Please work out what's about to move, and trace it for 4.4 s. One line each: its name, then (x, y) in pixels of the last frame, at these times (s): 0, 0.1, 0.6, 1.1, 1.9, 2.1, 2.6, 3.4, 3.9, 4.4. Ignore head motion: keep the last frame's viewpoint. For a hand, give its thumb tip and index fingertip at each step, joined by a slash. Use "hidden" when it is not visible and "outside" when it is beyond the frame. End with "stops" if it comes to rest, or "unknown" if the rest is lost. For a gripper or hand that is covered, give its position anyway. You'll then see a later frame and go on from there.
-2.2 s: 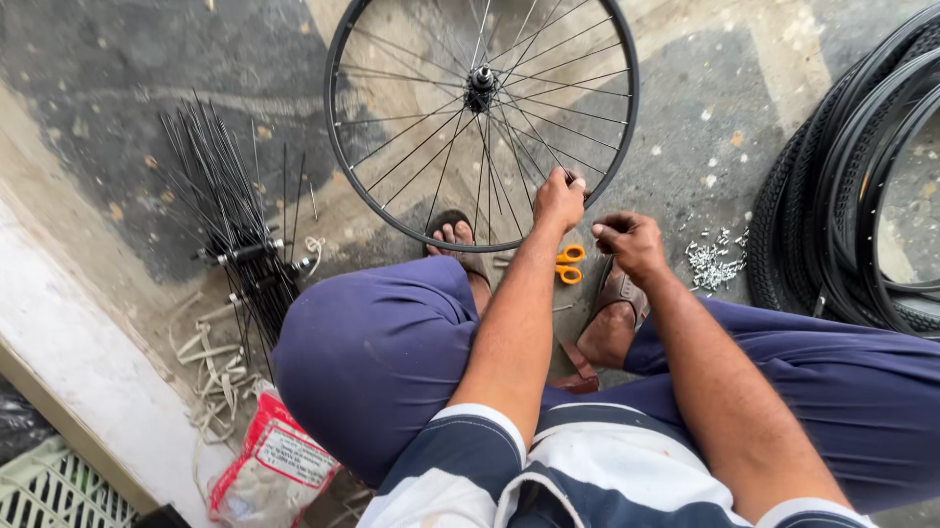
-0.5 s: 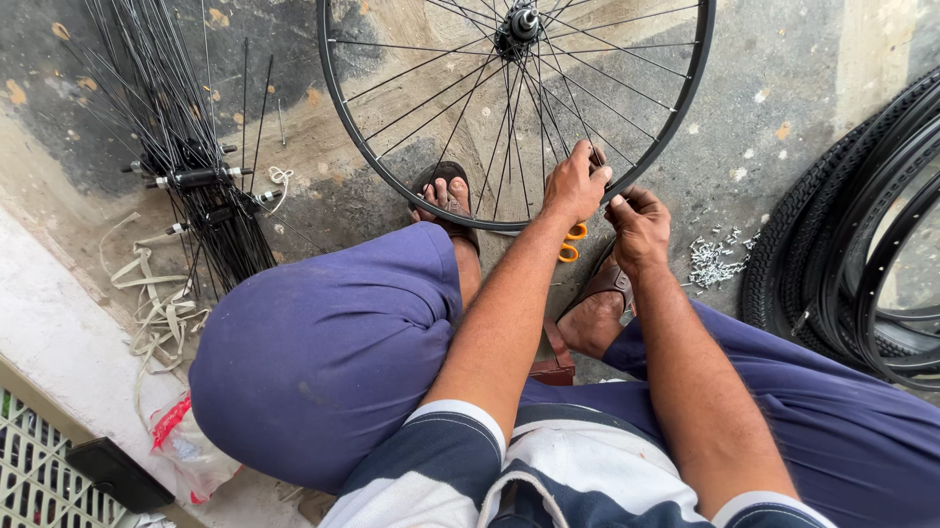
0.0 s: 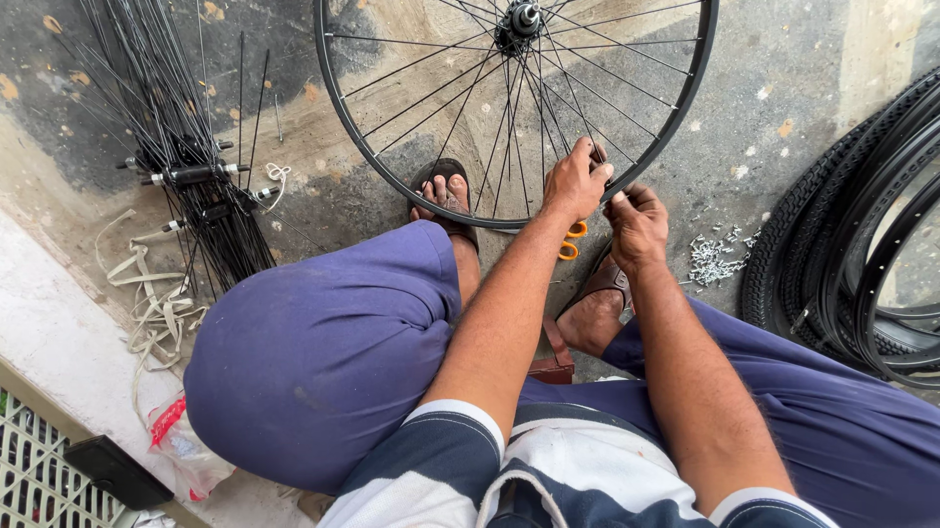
black spoked bicycle wheel: (517, 32) (519, 22) outside outside outside outside outside outside outside outside
left hand: (608, 167)/(598, 156) (611, 160)/(601, 150) (641, 129)/(632, 119) (691, 113)/(679, 89) (737, 21)/(723, 13) (702, 56)/(697, 65) (716, 71)/(712, 67) (748, 71)/(729, 72) (755, 72)/(734, 79) (770, 64)/(750, 68)
right hand: (612, 179)/(616, 170) (613, 174)/(618, 163) (641, 144)/(648, 133) (689, 123)/(694, 108) (712, 67)/(715, 55) (715, 64)/(715, 52) (720, 79)/(727, 58) (736, 83)/(748, 57) (747, 87)/(759, 64) (767, 81)/(781, 54)

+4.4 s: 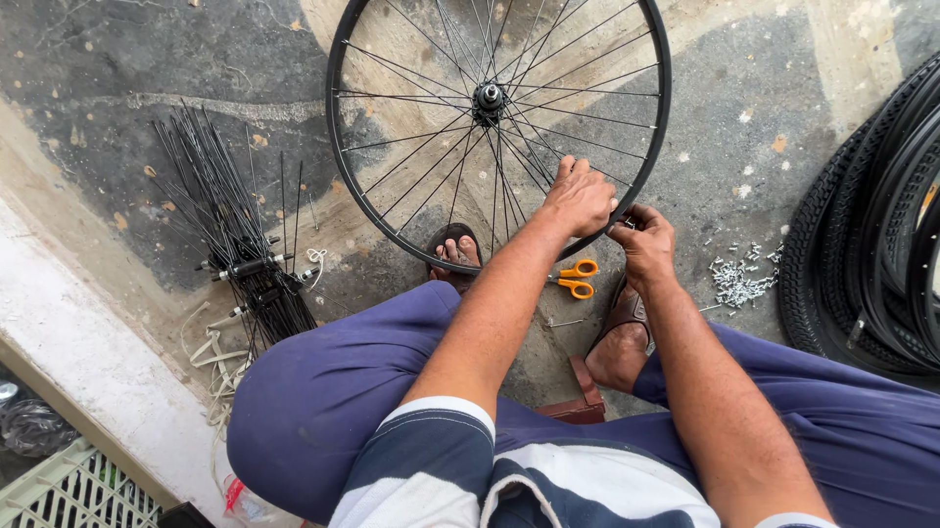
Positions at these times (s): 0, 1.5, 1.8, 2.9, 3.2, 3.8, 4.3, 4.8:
black spoked bicycle wheel: (492, 106) (491, 104) (488, 102) (484, 87) (481, 110) (485, 103) (481, 100) (472, 78)
left hand: (613, 203)/(604, 203) (523, 150)/(520, 128) (488, 154)/(480, 145) (519, 98)/(504, 109) (484, 161)/(462, 151) (482, 171)/(474, 169) (545, 201)/(530, 193) (581, 159)/(564, 155)
right hand: (605, 222)/(616, 197) (600, 193)/(608, 187) (593, 193)/(603, 188) (579, 188)/(593, 189) (589, 192)/(607, 186) (564, 199)/(612, 185) (584, 182)/(597, 175) (608, 186)/(610, 176)

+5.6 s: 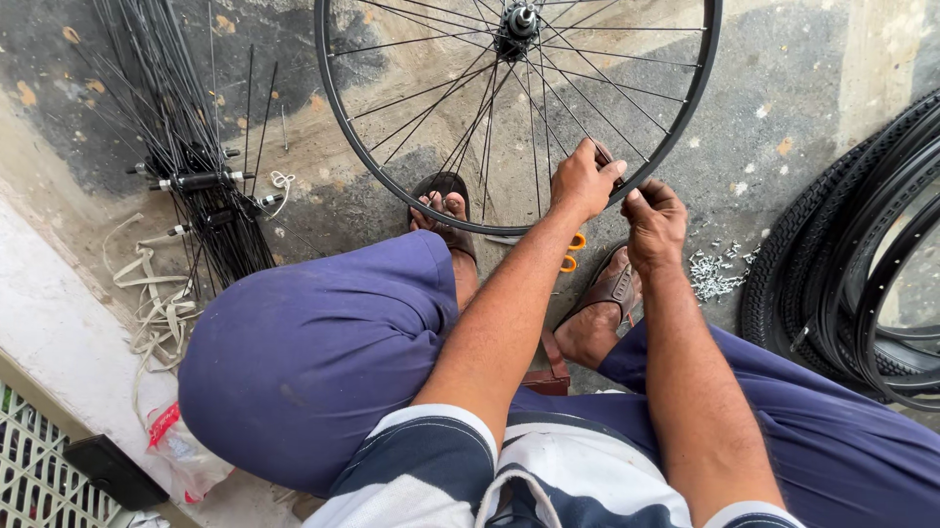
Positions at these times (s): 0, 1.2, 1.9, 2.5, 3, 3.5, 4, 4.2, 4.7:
black spoked bicycle wheel: (517, 35) (532, 17) (529, 10) (527, 14) (527, 19) (528, 21) (536, 20) (532, 21) outside
left hand: (623, 162)/(604, 160) (630, 178)/(622, 167) (629, 159)/(623, 161) (636, 162)/(635, 160) (634, 166)/(636, 159) (636, 166)/(629, 165) (596, 125)/(568, 118) (604, 170)/(587, 170) (649, 144)/(633, 138)
right hand: (625, 178)/(630, 169) (633, 168)/(639, 158) (631, 163)/(644, 144) (632, 168)/(649, 149) (658, 172)/(660, 151) (655, 182)/(660, 157) (667, 157)/(664, 147) (663, 157)/(662, 146) (652, 182)/(657, 170)

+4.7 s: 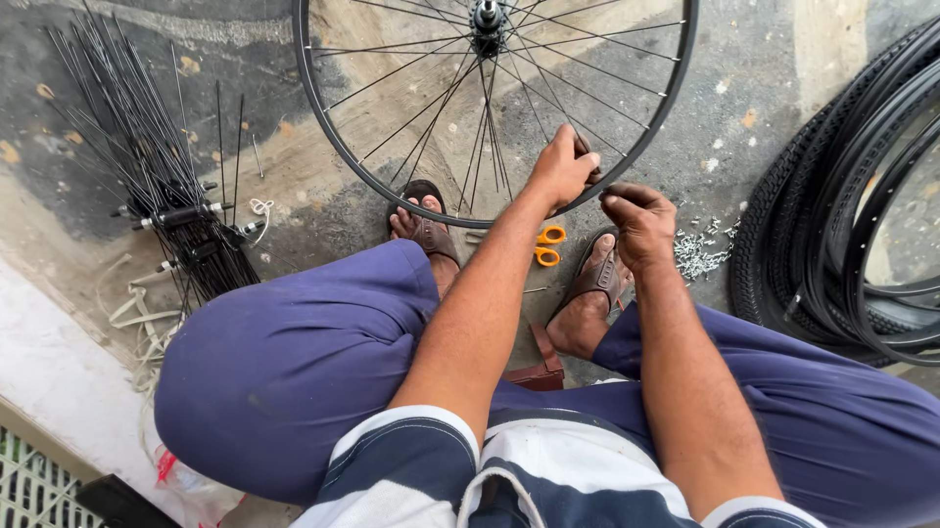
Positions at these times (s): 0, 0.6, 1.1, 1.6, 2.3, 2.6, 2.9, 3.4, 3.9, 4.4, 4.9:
black spoked bicycle wheel: (491, 29) (490, 32) (492, 36) (497, 24) (502, 32) (492, 36) (486, 44) (483, 61) (485, 80) (481, 84) (477, 59)
left hand: (601, 151)/(586, 146) (602, 152)/(587, 147) (599, 156)/(585, 150) (610, 140)/(598, 131) (623, 156)/(625, 147) (619, 154)/(617, 146) (610, 156)/(606, 155) (608, 174)/(602, 167) (604, 181)/(596, 174) (610, 167)/(606, 160) (603, 114)/(597, 113)
right hand: (607, 187)/(610, 174) (604, 179)/(626, 171) (602, 180)/(624, 177) (606, 171)/(620, 159) (625, 160)/(633, 148) (615, 161)/(624, 148) (607, 166)/(615, 153) (608, 184)/(616, 171) (627, 180)/(624, 174) (625, 163)/(622, 161) (625, 138)/(617, 142)

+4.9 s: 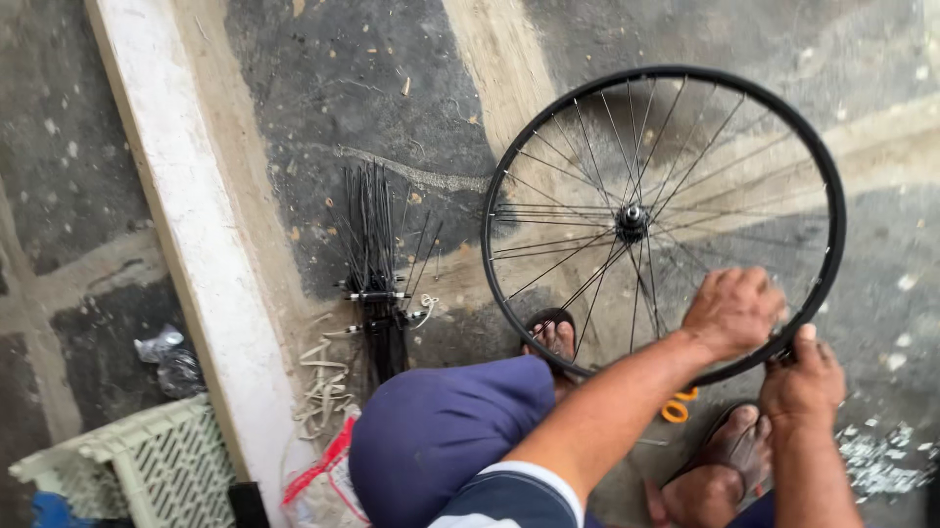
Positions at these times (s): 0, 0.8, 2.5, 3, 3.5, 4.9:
black spoked bicycle wheel: (649, 224) (646, 222) (656, 309) (664, 373) (639, 266) (658, 274)
left hand: (784, 296)/(776, 292) (540, 115)/(542, 106) (687, 322)/(684, 305) (660, 410)/(659, 392) (766, 382)/(768, 356) (787, 365)/(783, 361)
right hand: (810, 323)/(799, 325) (799, 314)/(785, 326) outside outside (752, 386)/(751, 369) (776, 393)/(774, 376)

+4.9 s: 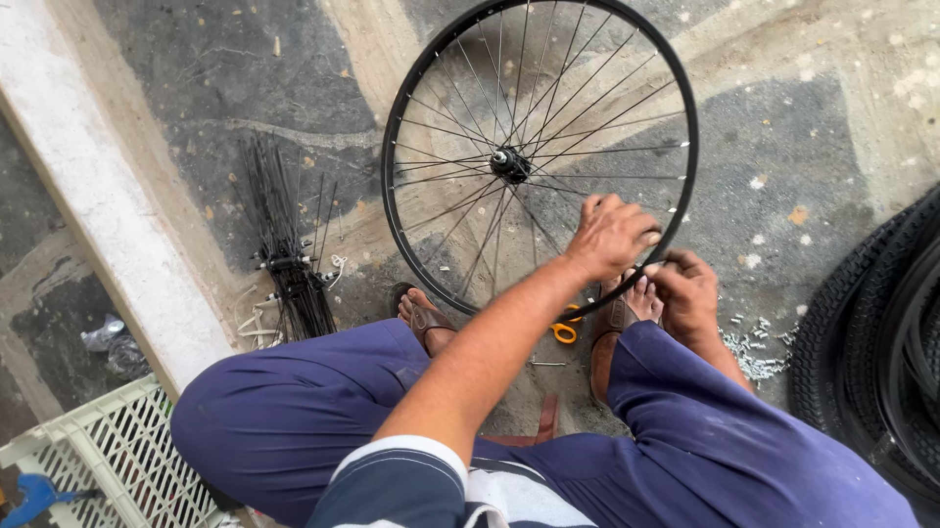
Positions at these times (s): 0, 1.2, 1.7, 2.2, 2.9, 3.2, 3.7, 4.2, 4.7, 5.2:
black spoked bicycle wheel: (524, 161) (535, 164) (536, 160) (537, 156) (535, 149) stops
left hand: (656, 237)/(656, 234) (572, 248)/(556, 202) (671, 235)/(676, 221) (675, 226)/(672, 222) (697, 147)/(689, 156) (697, 155)/(689, 157) (544, 190)/(524, 201) (537, 178)/(538, 188) (545, 178)/(524, 184) (536, 177)/(532, 190)
right hand: (648, 267)/(652, 252) (669, 262)/(673, 248) (670, 263)/(674, 248) (671, 261)/(675, 245) (669, 253)/(675, 238) (670, 253)/(675, 239) (674, 252)/(678, 238) (675, 245)/(680, 231) stops

